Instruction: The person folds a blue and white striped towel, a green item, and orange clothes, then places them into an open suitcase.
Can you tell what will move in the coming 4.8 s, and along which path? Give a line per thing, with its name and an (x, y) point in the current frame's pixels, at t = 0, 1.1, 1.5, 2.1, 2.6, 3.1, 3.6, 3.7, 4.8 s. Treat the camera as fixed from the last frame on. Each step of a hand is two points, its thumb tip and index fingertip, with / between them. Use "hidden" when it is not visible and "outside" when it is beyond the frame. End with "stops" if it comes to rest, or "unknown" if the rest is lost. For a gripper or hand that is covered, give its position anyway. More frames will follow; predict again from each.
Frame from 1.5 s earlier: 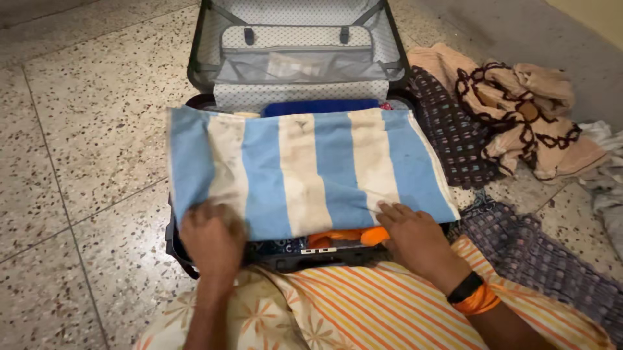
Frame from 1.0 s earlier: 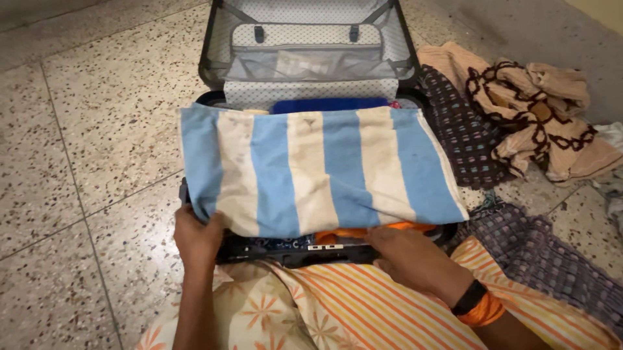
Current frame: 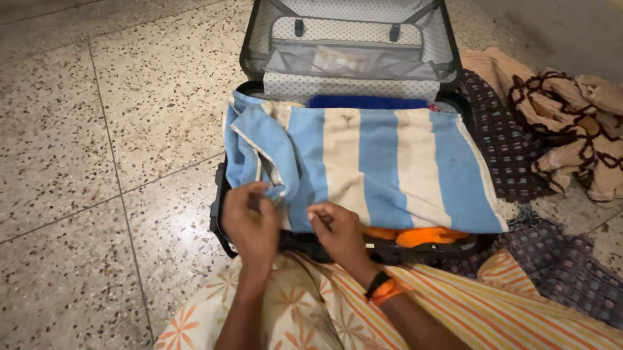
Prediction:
blue and white striped towel: (358, 170) (335, 171) (334, 170) (328, 170) (326, 170) (329, 169) (333, 171) (334, 170) (328, 164)
left hand: (262, 198)/(262, 185) (220, 186)/(217, 171) (234, 196)/(217, 180) (215, 182)/(218, 189) (237, 199)/(235, 181) (211, 185)/(216, 175) (196, 180)/(212, 200) (195, 174)/(211, 202) (235, 195)/(229, 184)
right hand: (309, 215)/(310, 211) (251, 200)/(258, 191) (250, 192)/(262, 194) (234, 180)/(247, 199) (234, 172)/(243, 170) (256, 219)/(263, 197) (289, 228)/(295, 215) (290, 228)/(297, 217) (250, 172)/(251, 163)

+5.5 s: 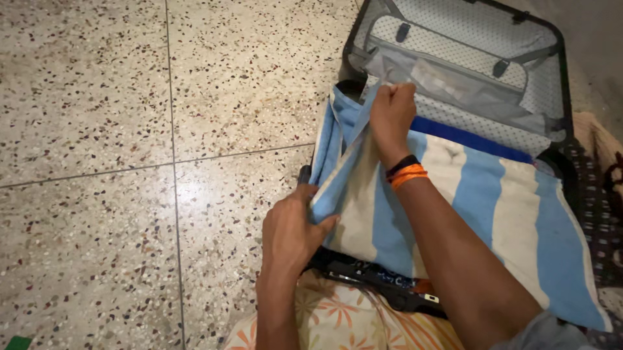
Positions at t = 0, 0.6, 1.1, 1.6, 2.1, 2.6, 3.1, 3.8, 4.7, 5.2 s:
blue and white striped towel: (440, 206) (440, 208) (442, 210) (446, 213) (448, 211) (451, 217) (456, 210) (451, 220) (447, 216) (445, 216)
left hand: (334, 221)/(316, 195) (341, 221)/(337, 193) (346, 227)/(324, 208) (325, 195)/(307, 207) (307, 193)/(303, 204) (310, 211)/(304, 215) (287, 198)/(276, 214) (399, 267)/(392, 239) (451, 284)/(456, 265) (451, 281)/(455, 267)
right hand: (385, 85)/(388, 92) (337, 169)/(352, 159) (353, 166)/(358, 147) (488, 292)/(482, 280) outside/(616, 299) (594, 326)/(585, 315) outside/(622, 296) (600, 319)/(599, 308) (606, 326)/(588, 309) (599, 308)/(603, 314)

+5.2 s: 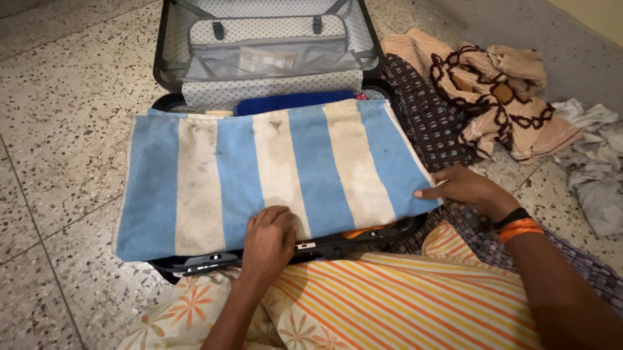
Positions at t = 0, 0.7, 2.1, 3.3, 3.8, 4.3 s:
left hand: (292, 229)/(293, 216) (295, 227)/(297, 215) (274, 214)/(263, 190) (283, 223)/(276, 201) stops
right hand: (418, 196)/(430, 199) (420, 188)/(418, 178) (393, 206)/(383, 200) (410, 189)/(411, 171) (409, 188)/(409, 170) (377, 199)/(373, 192)

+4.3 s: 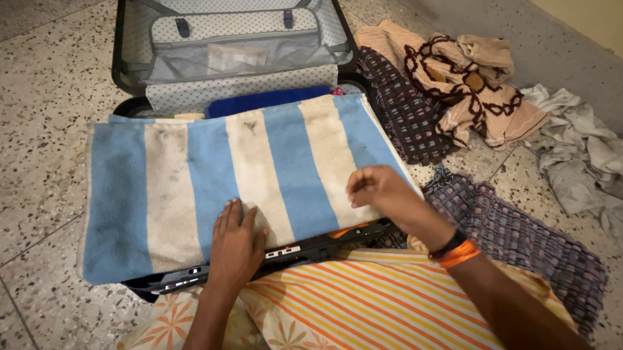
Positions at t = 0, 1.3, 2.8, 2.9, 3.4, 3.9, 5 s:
left hand: (261, 230)/(252, 207) (218, 230)/(193, 205) (301, 243)/(302, 226) (298, 242)/(301, 226) (341, 198)/(345, 170) (343, 177)/(355, 153) (340, 129)/(331, 98)
right hand: (354, 197)/(350, 190) (339, 225)/(326, 196) (341, 225)/(360, 185) (348, 216)/(376, 182) (328, 215)/(340, 173) (320, 218)/(342, 175) (320, 217)/(339, 176)

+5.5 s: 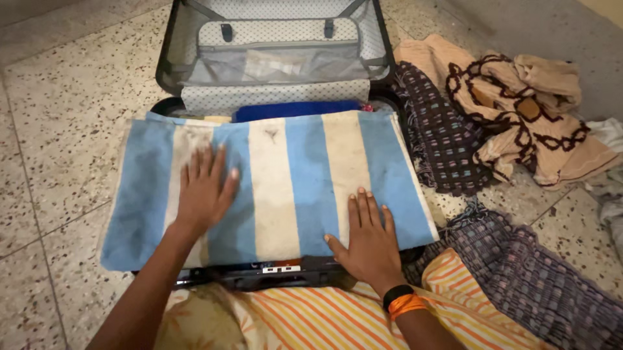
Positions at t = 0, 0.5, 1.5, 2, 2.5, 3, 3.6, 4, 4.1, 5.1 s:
left hand: (235, 178)/(219, 148) (245, 233)/(229, 201) (235, 223)/(225, 193) (142, 231)/(102, 231) (150, 235)/(135, 236) (157, 234)/(137, 215) (182, 215)/(171, 214) (152, 198)/(160, 200) (156, 192)/(163, 196) (174, 187)/(165, 174)
right hand: (329, 236)/(354, 196) (327, 237)/(349, 197) (272, 236)/(282, 204) (276, 239)/(285, 208) (276, 239)/(285, 209) (276, 238)/(285, 210) (172, 243)/(183, 216) (176, 242)/(189, 219) (175, 243)/(190, 211) (184, 223)/(189, 198)

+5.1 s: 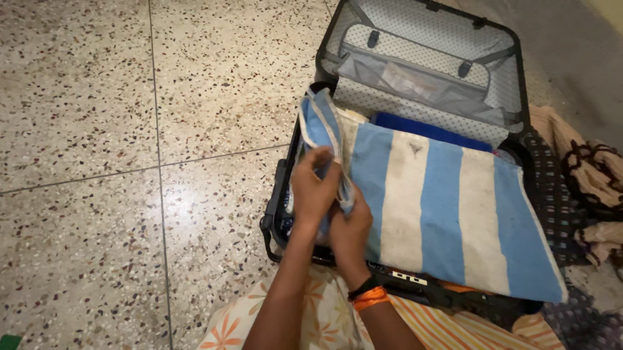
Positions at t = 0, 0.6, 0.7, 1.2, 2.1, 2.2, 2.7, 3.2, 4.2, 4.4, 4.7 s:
blue and white striped towel: (419, 202) (431, 206) (430, 207) (434, 207) (427, 200) (425, 199) (429, 206) (433, 205) (431, 205) (433, 197) (433, 197)
left hand: (334, 166)/(322, 151) (371, 173)/(365, 157) (381, 188)/(379, 181) (356, 200)/(344, 168) (393, 236)/(362, 191) (393, 236)/(361, 192) (393, 234)/(362, 193) (372, 225)/(362, 193) (388, 215)/(369, 188) (380, 222)/(354, 189) (378, 230)/(353, 193)
right hand: (334, 201)/(344, 180) (340, 219)/(356, 194) (347, 225)/(353, 204) (369, 225)/(389, 207) (392, 127)/(386, 122) (395, 125)/(386, 120) (390, 123)/(386, 143) (379, 117)/(369, 123) (397, 113)/(404, 115) (336, 155)/(346, 130) (339, 148)/(360, 122)

